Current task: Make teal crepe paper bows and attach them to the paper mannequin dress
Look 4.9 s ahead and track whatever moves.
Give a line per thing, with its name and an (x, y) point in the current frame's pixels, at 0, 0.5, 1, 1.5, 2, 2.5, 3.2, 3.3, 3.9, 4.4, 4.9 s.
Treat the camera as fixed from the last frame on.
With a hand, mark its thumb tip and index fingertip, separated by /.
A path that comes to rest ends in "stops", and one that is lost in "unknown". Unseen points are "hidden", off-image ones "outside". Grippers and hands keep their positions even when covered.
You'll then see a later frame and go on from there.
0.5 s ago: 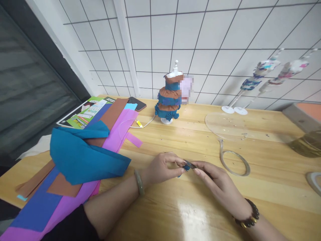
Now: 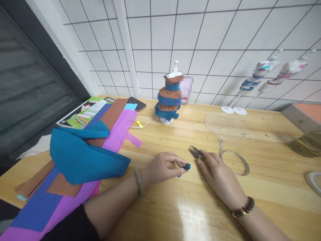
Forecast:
small teal crepe paper bow: (187, 167) (187, 169) (185, 170) (183, 170) (189, 169) (185, 166) (183, 163) (183, 162) (173, 157) (170, 157) (170, 157)
thin roll of double-sided tape: (235, 163) (235, 163) (235, 163) (235, 163) (235, 163) (235, 163) (232, 158) (232, 158) (218, 152) (210, 155) (209, 155)
left hand: (186, 171)/(188, 166) (185, 174)/(188, 155) (183, 174)/(188, 153) (187, 173)/(186, 171) (183, 168)/(185, 171) (182, 167)/(185, 166) (181, 164)/(182, 164) (180, 162)/(181, 162) (182, 163)/(181, 147) (180, 158)/(183, 161) (181, 158)/(181, 164)
right hand: (199, 160)/(199, 151) (186, 177)/(185, 158) (195, 165)/(193, 156) (191, 164)/(191, 157) (192, 164)/(190, 158) (187, 171)/(185, 164) (219, 151)/(224, 155) (220, 152)/(222, 154) (213, 163)/(205, 157) (207, 169)/(196, 161) (206, 168)/(196, 160)

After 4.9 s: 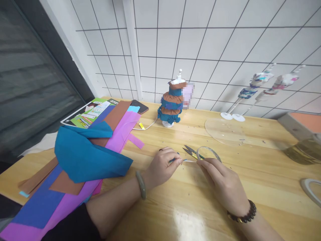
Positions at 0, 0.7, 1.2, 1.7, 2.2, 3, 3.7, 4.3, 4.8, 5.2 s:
thin roll of double-sided tape: (209, 157) (199, 174) (197, 171) (197, 171) (197, 171) (200, 173) stops
left hand: (182, 159)/(182, 166) (187, 174)/(190, 181) (186, 178)/(188, 180) (183, 181)/(188, 182) (184, 181)/(188, 182) (185, 178)/(188, 179) (181, 165)/(182, 168) (184, 166)/(183, 168) (185, 162)/(184, 166) (185, 167)/(182, 164)
right hand: (206, 171)/(196, 163) (203, 180)/(193, 171) (195, 180)/(191, 180) (195, 180)/(193, 183) (194, 182)/(191, 184) (201, 173)/(196, 161) (196, 176)/(190, 169) (194, 185)/(190, 189) (198, 173)/(193, 170) (194, 174)/(189, 172)

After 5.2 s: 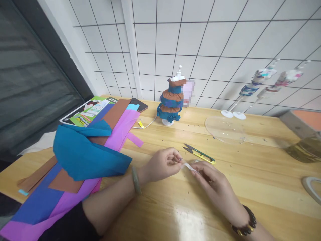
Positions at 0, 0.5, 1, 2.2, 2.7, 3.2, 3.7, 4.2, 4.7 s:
left hand: (184, 166)/(181, 162) (184, 166)/(180, 165) (187, 173)/(182, 168) (187, 167)/(186, 171) (186, 165)/(186, 175) (185, 169)/(187, 173) (185, 174)/(187, 176) (186, 176)/(189, 177) (185, 171)/(186, 171)
right hand: (193, 173)/(188, 171) (192, 175)/(187, 166) (192, 176)/(187, 172) (191, 176)/(186, 173) (190, 176)/(188, 169) (199, 169)/(199, 179) (185, 181)/(189, 184) (190, 176)/(192, 185) (196, 176)/(195, 181)

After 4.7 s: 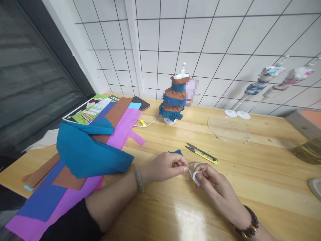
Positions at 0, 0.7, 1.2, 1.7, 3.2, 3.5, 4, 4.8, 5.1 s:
small teal crepe paper bow: (176, 153) (176, 153) (177, 155) (182, 157) (198, 163) (197, 163) (193, 161) stops
left hand: (188, 170)/(188, 170) (190, 175)/(188, 172) (177, 163)/(176, 152) (178, 160)/(180, 160) (187, 167)/(189, 167) (188, 168)/(187, 169) (185, 165)/(188, 166) (192, 165)/(189, 165) (193, 166)/(190, 167)
right hand: (199, 175)/(197, 181) (191, 180)/(198, 189) (191, 180)/(190, 182) (191, 179)/(197, 187) (193, 173)/(203, 184) (193, 172)/(203, 185) (192, 175)/(195, 180) (194, 172)/(192, 174) (195, 169)/(192, 173)

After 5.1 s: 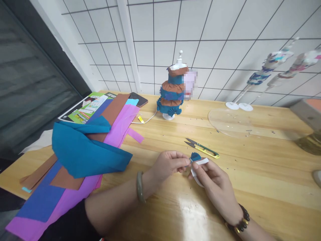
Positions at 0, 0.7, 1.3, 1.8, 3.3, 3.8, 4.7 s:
small teal crepe paper bow: (193, 159) (193, 162) (193, 168) (195, 167) (191, 159) (191, 159) (187, 154)
thin roll of double-sided tape: (200, 171) (204, 175) (204, 177) (205, 176) (202, 171) (202, 168) (196, 167)
left hand: (192, 162)/(190, 163) (191, 163)/(195, 169) (190, 170)/(192, 177) (193, 167)/(190, 174) (185, 163)/(188, 165) (188, 164)/(189, 166) (187, 157)/(184, 162)
right hand: (194, 166)/(192, 170) (197, 167)/(191, 174) (196, 173)/(191, 180) (196, 171)/(196, 179) (193, 166)/(192, 173) (193, 166)/(194, 173) (195, 171)/(192, 163)

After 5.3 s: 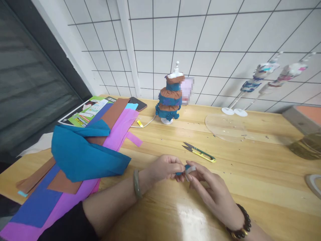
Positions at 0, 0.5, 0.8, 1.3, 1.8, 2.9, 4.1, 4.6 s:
small teal crepe paper bow: (183, 171) (181, 166) (179, 161) (178, 159) (182, 158) (183, 161) (187, 176) (187, 175)
yellow thread snips: (199, 153) (199, 153) (199, 153) (199, 153) (199, 153) (202, 150) (197, 179) (195, 178)
thin roll of double-sided tape: (194, 175) (193, 174) (194, 170) (194, 170) (197, 176) (200, 181) stops
left hand: (187, 169)/(183, 172) (184, 168)/(181, 170) (182, 160)/(179, 165) (181, 159)/(177, 162) (184, 159)/(179, 163) (186, 164)/(181, 167) (190, 177)/(183, 178) (190, 176)/(183, 177)
right hand: (192, 179)/(186, 164) (192, 187)/(180, 182) (189, 182)/(179, 178) (188, 181)/(178, 179) (194, 168)/(188, 161) (209, 154)/(202, 149) (198, 179)/(203, 191) (196, 177)/(203, 189)

